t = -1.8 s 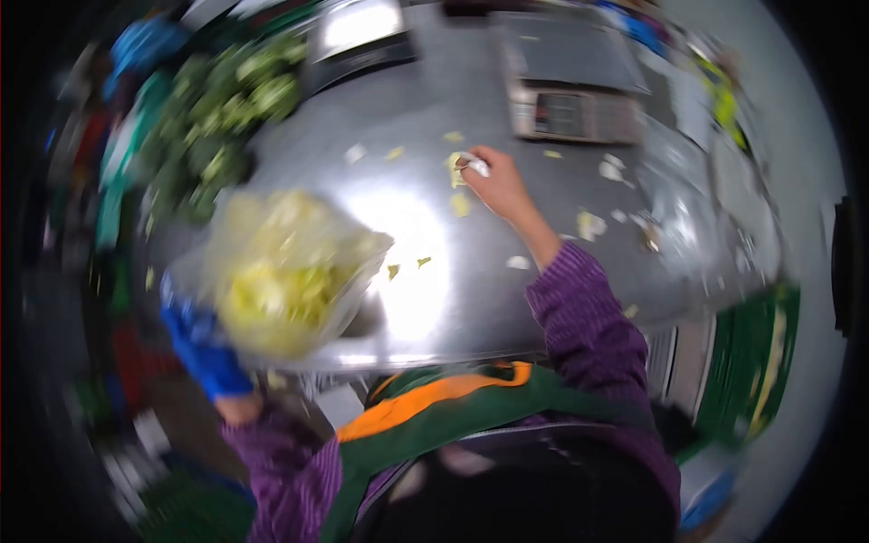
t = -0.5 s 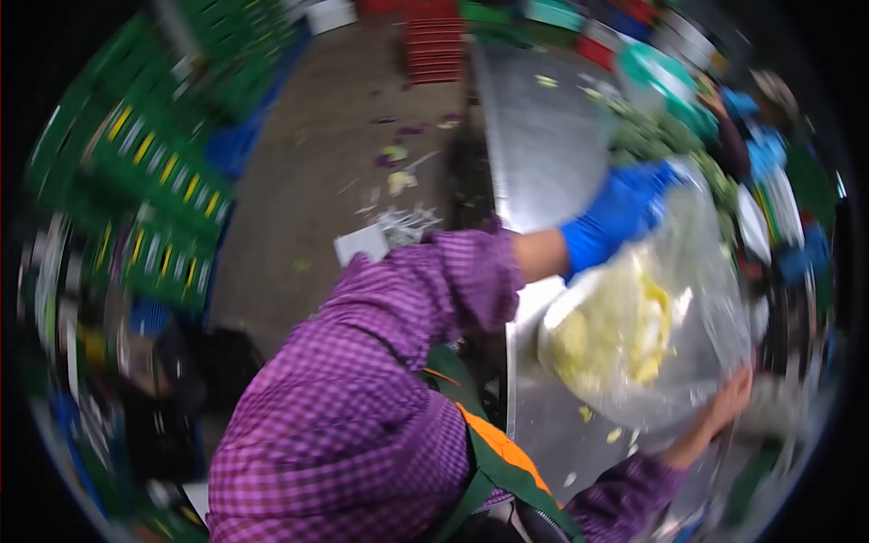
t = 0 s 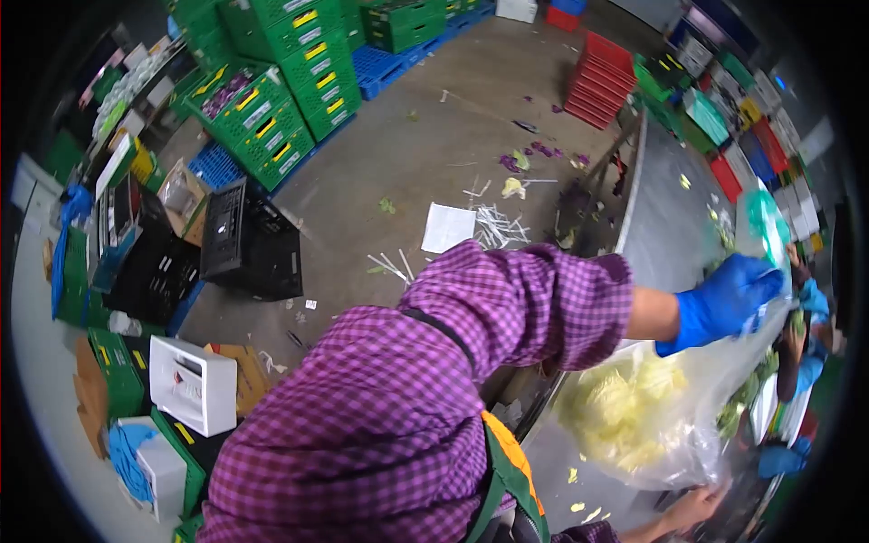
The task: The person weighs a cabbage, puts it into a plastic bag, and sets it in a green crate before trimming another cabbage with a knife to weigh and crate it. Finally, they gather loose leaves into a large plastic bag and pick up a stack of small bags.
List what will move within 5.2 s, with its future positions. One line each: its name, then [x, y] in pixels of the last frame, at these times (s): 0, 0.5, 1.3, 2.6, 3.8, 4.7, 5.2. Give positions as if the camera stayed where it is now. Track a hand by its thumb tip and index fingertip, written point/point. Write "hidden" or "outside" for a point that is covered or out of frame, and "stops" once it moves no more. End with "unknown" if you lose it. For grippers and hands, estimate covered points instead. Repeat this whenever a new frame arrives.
large plastic bag of cabbage leaves: [654, 405] [508, 206] [195, 116] [153, 211] [215, 280] hidden hidden
left hand: [775, 270]/[775, 291] [490, 82]/[507, 85] [196, 193]/[196, 197] [307, 210]/[313, 214] [353, 188]/[360, 191] [404, 278]/[404, 280] [430, 306]/[432, 306]
right hand: [712, 487]/[722, 475] [588, 160]/[614, 142] [200, 86]/[198, 91] [123, 204]/[124, 206] [208, 250]/[211, 248] [267, 368]/[272, 374] [404, 454]/[411, 454]

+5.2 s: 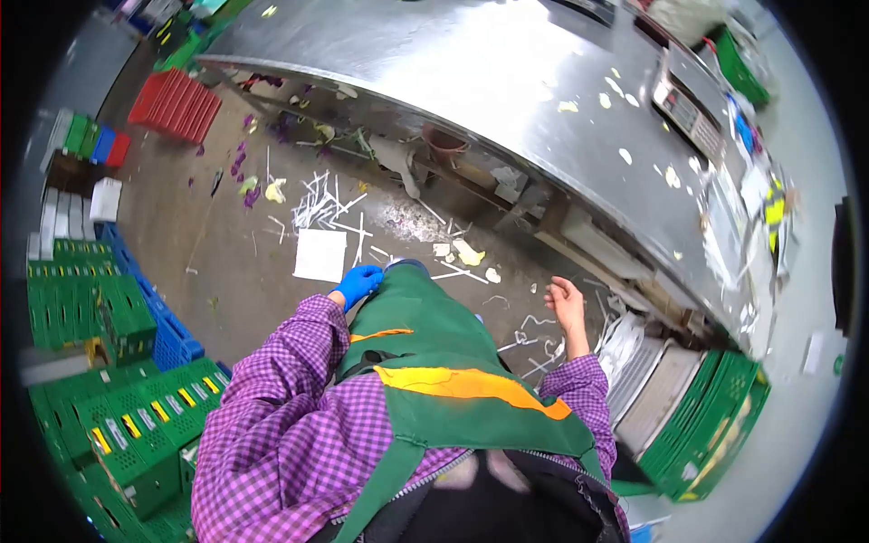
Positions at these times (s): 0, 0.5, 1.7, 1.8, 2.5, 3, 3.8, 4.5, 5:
small knife with wooden handle: hidden hidden [707, 208] [707, 208] [705, 223] [665, 221] [653, 220] stops
dark red hand brush: [654, 30] [654, 30] [654, 30] [654, 30] [654, 30] [654, 30] [661, 6] [581, 119] [598, 115]
left hand: [383, 275]/[385, 272] [333, 226]/[337, 229] [557, 63]/[546, 37] [579, 58]/[567, 31] [702, 81]/[704, 61] [699, 45]/[715, 26] [694, 23]/[706, 17] [620, 155]/[631, 150] [701, 240]/[707, 234]
right hand: [551, 290]/[551, 282] [415, 203]/[417, 197] [653, 171]/[647, 164] [689, 169]/[685, 162] [706, 227]/[709, 224] [690, 231]/[691, 227] [734, 251]/[738, 251] [724, 231]/[723, 234] [751, 313]/[759, 320]

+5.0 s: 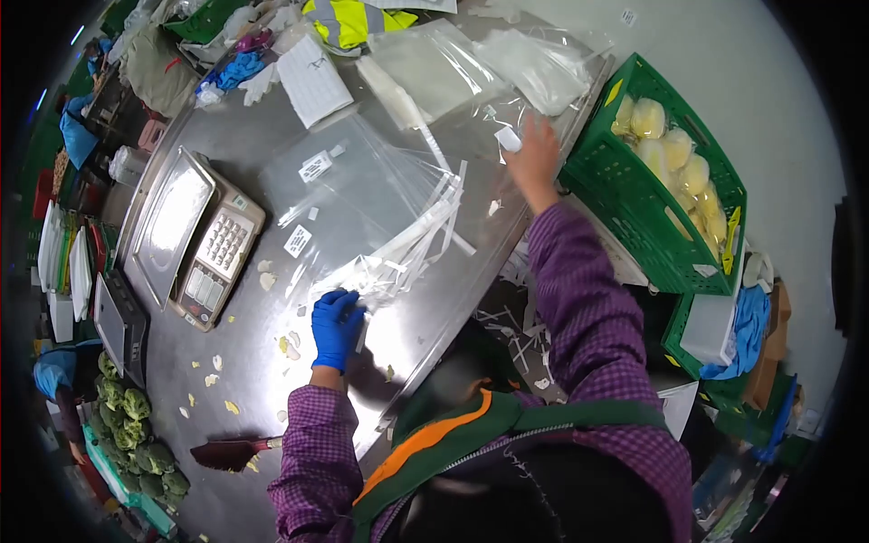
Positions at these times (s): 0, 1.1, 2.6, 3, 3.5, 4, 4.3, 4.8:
small clear labelled bag: [326, 251] [266, 323] stops
small clear labelled bag: hidden hidden hidden [345, 172] [367, 155] [412, 106] [476, 74] [555, 49]
small clear labelled bag: hidden hidden hidden hidden hidden [435, 174] [489, 149] [558, 139]
left hand: [362, 315]/[354, 294] [299, 355]/[296, 343] [318, 229]/[288, 225] [320, 231]/[288, 226] [331, 238]/[292, 228] [333, 236]/[297, 228] [340, 236]/[302, 227] [484, 137]/[491, 136]
right hand: [505, 151]/[523, 126] [435, 147]/[436, 136] [407, 152]/[423, 133] [380, 187]/[395, 174] [405, 133]/[410, 132] [439, 89]/[446, 90] [524, 64]/[526, 66] [620, 46]/[613, 47]

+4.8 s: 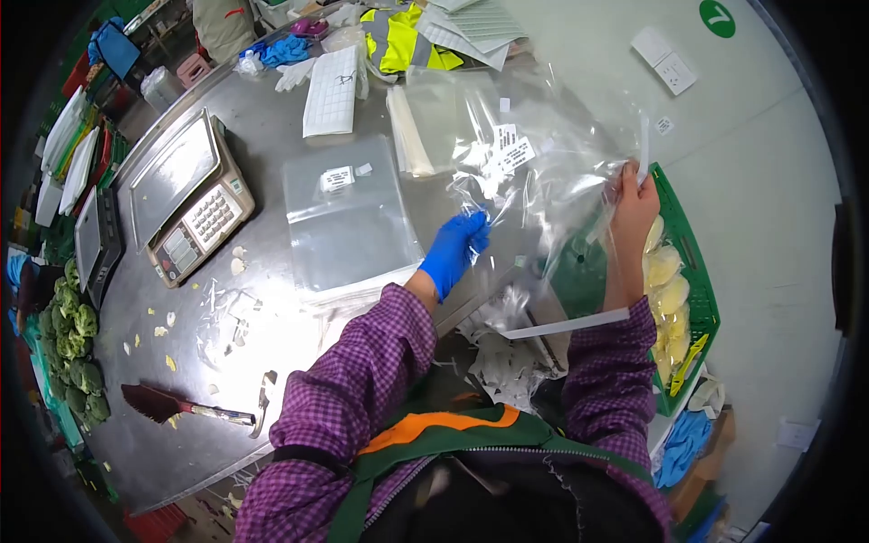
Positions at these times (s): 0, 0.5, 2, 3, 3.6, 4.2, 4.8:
stack of small clear bags: [350, 228] [350, 228] [354, 225] [364, 273] [432, 348] [390, 377] [433, 336]
small clear labelled bag: [236, 326] [236, 326] [236, 326] [236, 326] [236, 326] [255, 346] [255, 335]
small clear labelled bag: [568, 149] [497, 161] hidden hidden hidden hidden hidden
small clear labelled bag: [536, 238] [359, 224] hidden hidden hidden hidden hidden
left hand: [469, 213]/[478, 211] [311, 225]/[314, 220] [301, 234]/[287, 219] [240, 249]/[288, 226] [327, 355]/[309, 340] [296, 361]/[293, 355] [302, 353]/[293, 346]
right hand: [633, 165]/[626, 164] [551, 195]/[543, 191] [383, 195]/[383, 195] [408, 214]/[411, 221] [459, 340]/[454, 331] [440, 367]/[432, 357] [478, 351]/[471, 337]

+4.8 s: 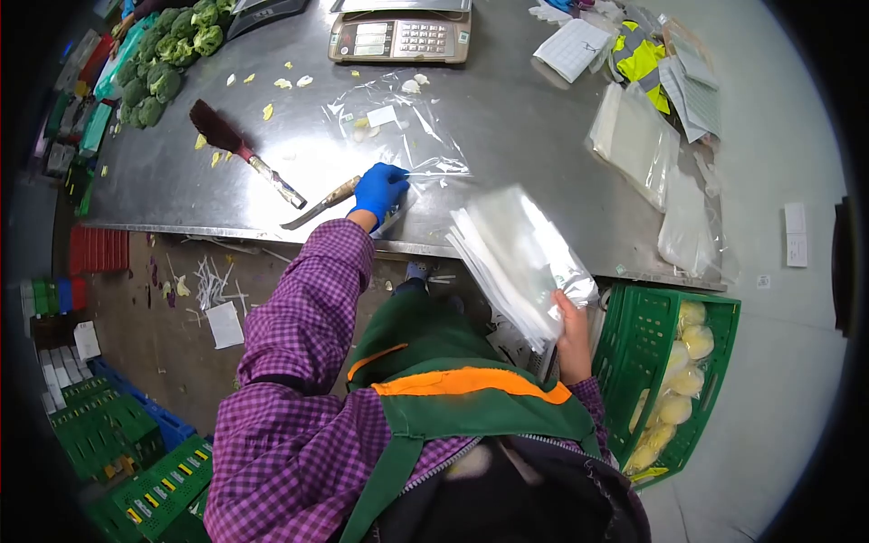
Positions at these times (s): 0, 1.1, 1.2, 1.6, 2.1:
stack of small clear bags: [520, 265] [540, 294] [522, 295] [506, 240] [517, 210]
small clear labelled bag: [399, 133] [453, 151] [450, 153] [477, 139] [475, 117]
left hand: [409, 186]/[405, 176] [434, 213]/[436, 193] [428, 191]/[432, 174] [454, 173]/[459, 168] [463, 153]/[470, 144]
right hand: [560, 297]/[559, 283] [575, 330]/[565, 323] [567, 329]/[557, 323] [530, 281]/[529, 275] [535, 262]/[530, 254]

